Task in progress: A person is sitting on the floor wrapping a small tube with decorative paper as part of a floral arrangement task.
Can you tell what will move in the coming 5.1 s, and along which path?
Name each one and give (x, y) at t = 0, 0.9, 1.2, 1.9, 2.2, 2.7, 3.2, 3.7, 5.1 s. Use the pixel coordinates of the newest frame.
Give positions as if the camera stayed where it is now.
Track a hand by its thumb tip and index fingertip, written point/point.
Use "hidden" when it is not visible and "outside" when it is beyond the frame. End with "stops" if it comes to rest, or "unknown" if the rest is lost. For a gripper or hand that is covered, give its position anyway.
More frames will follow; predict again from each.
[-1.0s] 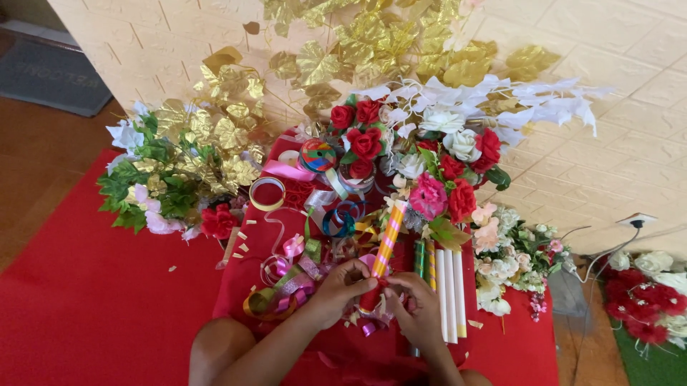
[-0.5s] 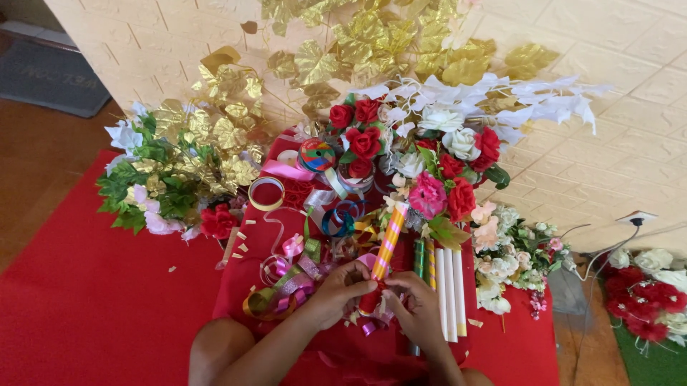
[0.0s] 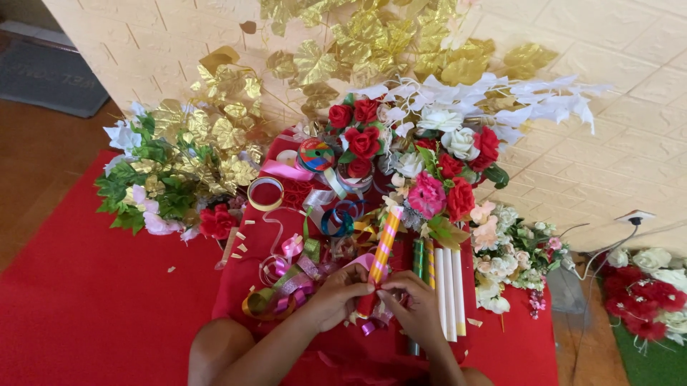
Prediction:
yellow and pink striped tube with red end: (380, 259) (389, 263) (391, 264) (392, 261) (388, 256) (387, 254) (383, 252) (393, 257) (498, 286)
left hand: (375, 288)/(362, 282) (375, 288)/(370, 281) (376, 289)/(372, 284) (375, 278)/(369, 287) (371, 274)/(369, 280) (371, 273)/(365, 280) (365, 270)/(361, 276) (370, 277)/(366, 281) (340, 289)/(347, 280)
right hand: (379, 294)/(380, 286) (379, 294)/(381, 288) (380, 293)/(378, 288) (380, 289)/(376, 279) (374, 297)/(381, 281) (381, 291)/(380, 278) (388, 286)/(384, 280) (390, 289)/(388, 283) (487, 278)/(492, 279)

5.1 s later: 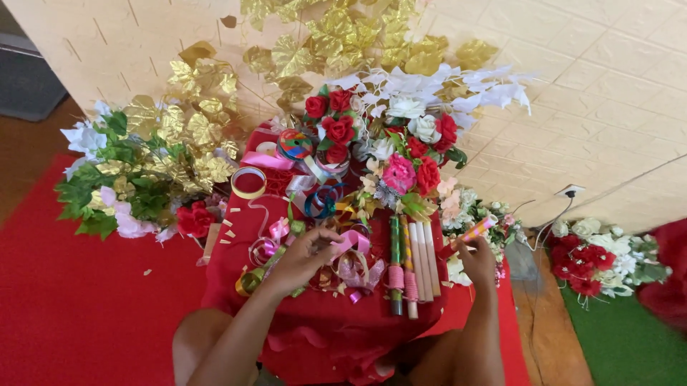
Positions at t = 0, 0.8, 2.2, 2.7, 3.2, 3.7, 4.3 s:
yellow and pink striped tube with red end: (468, 236) (453, 258) (443, 247) stops
light green ribbon piece: hidden hidden hidden hidden (392, 219) (334, 246) (334, 246)
left hand: (338, 247)/(342, 242) (343, 245)/(345, 242) (341, 236)/(345, 235) (344, 233)/(348, 232) (342, 228)/(345, 227) (308, 222)/(309, 215) (311, 225)/(313, 221)
right hand: (458, 240)/(462, 241) (450, 256)/(452, 258) (404, 246)/(406, 250) (415, 242)/(412, 248) (381, 237)/(383, 229) (428, 249)/(433, 243) (443, 300)/(431, 275)

